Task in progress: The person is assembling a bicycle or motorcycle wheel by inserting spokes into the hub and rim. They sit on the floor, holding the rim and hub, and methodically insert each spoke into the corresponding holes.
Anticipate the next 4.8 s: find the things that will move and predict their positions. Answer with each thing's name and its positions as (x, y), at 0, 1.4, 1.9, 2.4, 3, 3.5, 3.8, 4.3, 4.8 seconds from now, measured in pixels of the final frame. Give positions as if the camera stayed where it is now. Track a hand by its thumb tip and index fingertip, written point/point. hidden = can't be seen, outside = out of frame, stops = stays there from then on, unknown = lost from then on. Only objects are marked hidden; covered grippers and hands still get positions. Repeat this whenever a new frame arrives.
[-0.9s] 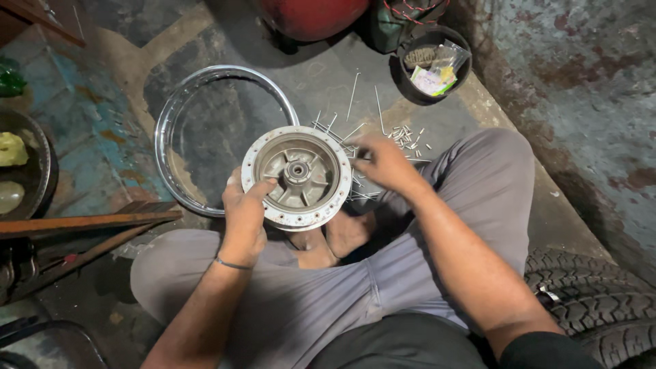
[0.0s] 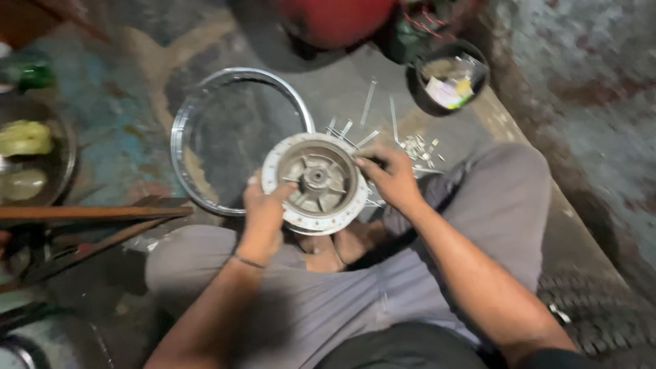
silver wheel hub: (316, 181) (330, 179) (323, 178) (332, 176) (342, 168) (379, 177) (376, 180) (386, 163) (386, 167)
left hand: (294, 186)/(285, 165) (303, 181)/(300, 159) (301, 182)/(295, 164) (301, 181)/(299, 161) (299, 171)/(300, 161) (322, 172)/(316, 154) (348, 141)/(336, 122) (342, 110)/(341, 104) (333, 104)/(330, 97)
right hand: (359, 159)/(356, 153) (416, 128)/(419, 117) (375, 146)/(379, 125) (385, 139)/(359, 146) (368, 159)/(368, 144) (387, 169)/(389, 144) (381, 159)/(376, 133) (390, 154)/(401, 148) (391, 115)/(391, 104)

